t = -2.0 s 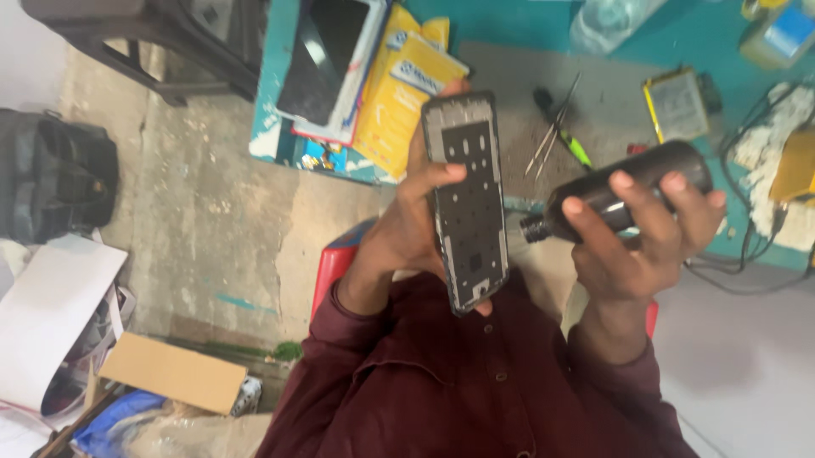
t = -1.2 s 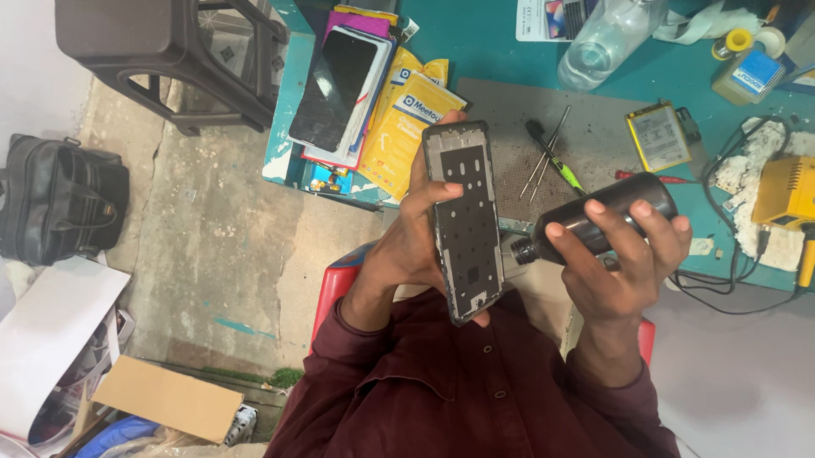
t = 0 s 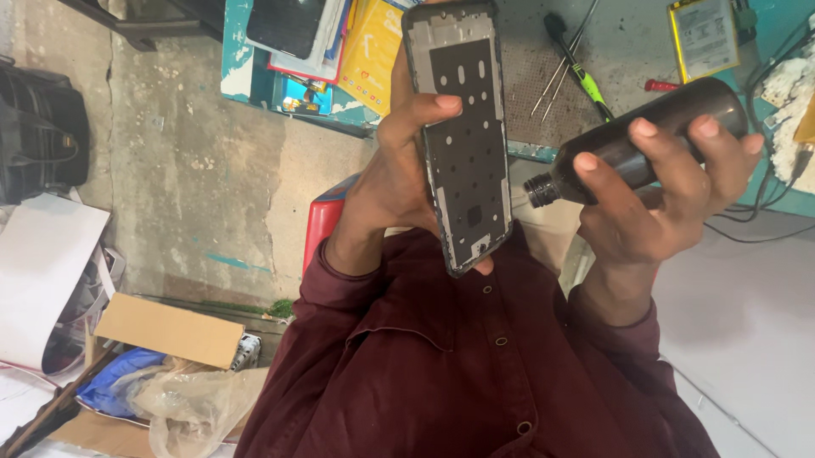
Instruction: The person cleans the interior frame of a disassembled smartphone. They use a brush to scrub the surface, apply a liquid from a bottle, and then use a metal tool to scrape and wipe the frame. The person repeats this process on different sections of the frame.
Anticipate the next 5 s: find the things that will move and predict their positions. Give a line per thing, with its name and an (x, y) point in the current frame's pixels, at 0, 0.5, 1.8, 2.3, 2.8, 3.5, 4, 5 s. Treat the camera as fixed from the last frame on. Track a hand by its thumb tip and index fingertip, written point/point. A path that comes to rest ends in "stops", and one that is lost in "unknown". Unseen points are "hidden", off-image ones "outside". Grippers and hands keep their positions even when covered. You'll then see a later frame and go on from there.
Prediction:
black smartphone frame: (460, 135) (458, 134) (493, 98) (502, 102) (504, 104) (508, 116) (513, 124) (494, 102)
dark bottle with a yellow and white label: (641, 142) (637, 150) (783, 139) (807, 129) stops
green and black toothbrush: (582, 76) (582, 76) (582, 76) (614, 94) (685, 83) (676, 76) (701, 79) (701, 79)
metal tweezers: (563, 61) (563, 61) (563, 61) (563, 61) (563, 61) (596, 83) (620, 99) (590, 73)
left hand: (493, 266)/(443, 99) (494, 254)/(442, 91) (513, 197)/(485, 57) (513, 195)/(501, 58) (507, 195)/(506, 62) (508, 189)/(517, 66) (507, 194)/(526, 72) (490, 191)/(497, 47)
right hand: (587, 159)/(575, 174) (591, 182)/(571, 180) (708, 147)/outside (605, 135)/(631, 114) (647, 125)/(682, 102) (625, 92)/(652, 67) (608, 109)/(624, 83) (567, 68)/(591, 49)

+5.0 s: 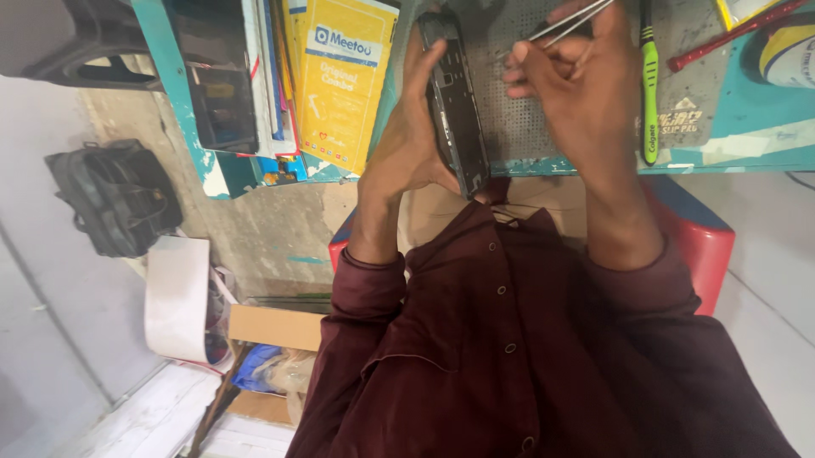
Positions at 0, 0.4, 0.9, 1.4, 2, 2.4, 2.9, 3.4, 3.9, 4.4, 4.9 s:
black smartphone frame: (455, 104) (453, 102) (453, 122) (453, 119) (453, 103) (456, 108) (457, 103) (464, 104) (467, 105) (460, 85) (466, 82)
metal tweezers: (573, 19) (505, 1) (514, 3) (503, 10) (516, 35) (524, 52) (530, 60) (521, 66) (538, 80) (522, 75) (539, 77)
left hand: (482, 199)/(435, 44) (480, 203)/(412, 37) (474, 210)/(421, 55) (476, 215)/(424, 54) (489, 200)/(442, 60) (490, 195)/(439, 70) (493, 186)/(444, 66) (498, 197)/(446, 64) (502, 195)/(442, 63) (503, 173)/(432, 44) (506, 167)/(431, 24)
right hand: (523, 45)/(550, 5) (496, 11)/(501, 9) (490, 20)/(494, 29) (489, 26)/(494, 34) (483, 22)/(489, 32) (493, 66)/(509, 60) (502, 76)/(523, 57) (505, 81)/(518, 77) (509, 97)/(527, 91) (507, 89)/(517, 91) (514, 95)/(531, 99)

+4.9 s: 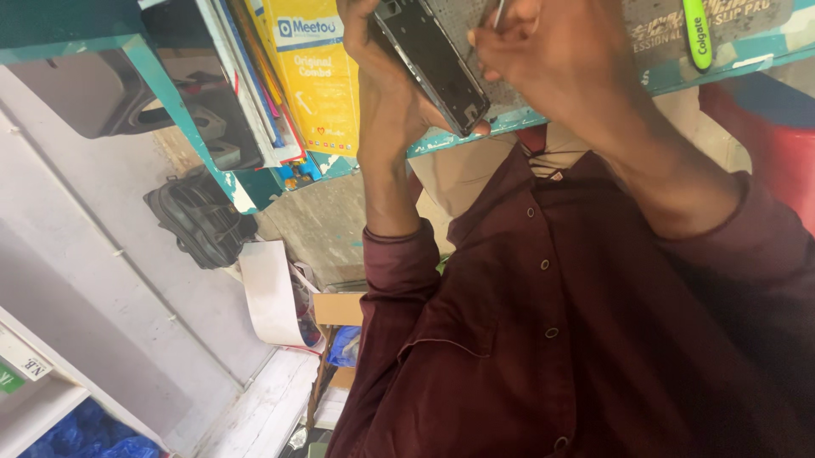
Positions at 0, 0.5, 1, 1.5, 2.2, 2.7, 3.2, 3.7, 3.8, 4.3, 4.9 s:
black smartphone frame: (424, 45) (425, 45) (426, 45) (425, 49) (425, 52) (417, 49) (411, 55) (419, 61) (418, 61) stops
metal tweezers: (495, 15) (521, 22) (524, 25) (523, 32) (551, 44) (586, 44) (579, 45) (609, 44) (601, 47) (585, 60) (561, 37)
left hand: (498, 125)/outside (496, 128)/(367, 0) (498, 128)/(373, 3) (501, 121)/(376, 5) (492, 122)/(372, 8) (482, 126)/outside (468, 132)/(363, 5) (466, 126)/(375, 29) (466, 125)/(380, 30) (468, 127)/(380, 40) (465, 135)/(361, 24)
right hand: (475, 44)/(498, 42) (490, 48)/(505, 35) (497, 49)/(513, 30) (498, 65)/(512, 49) (518, 74)/(548, 40) (530, 87)/(586, 23) (507, 94)/(584, 7) (525, 84)/outside (520, 85)/(595, 27) (523, 91)/(592, 36) (532, 48)/outside

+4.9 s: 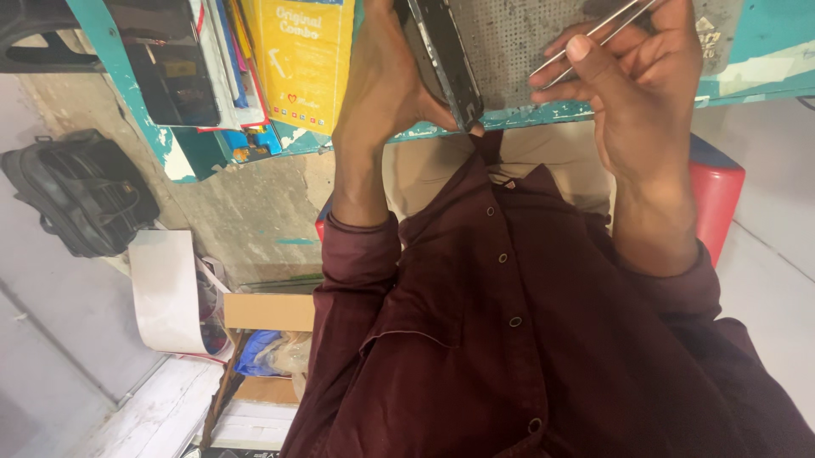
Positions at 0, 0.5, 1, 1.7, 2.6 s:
black smartphone frame: (443, 42) (432, 56) (430, 52) (422, 49) (431, 61)
metal tweezers: (599, 37) hidden hidden outside outside
left hand: (472, 122)/outside (468, 153)/(402, 2) (472, 155)/(403, 3) (462, 150)/(406, 7) (469, 145)/outside
right hand: (579, 39)/outside outside outside outside outside

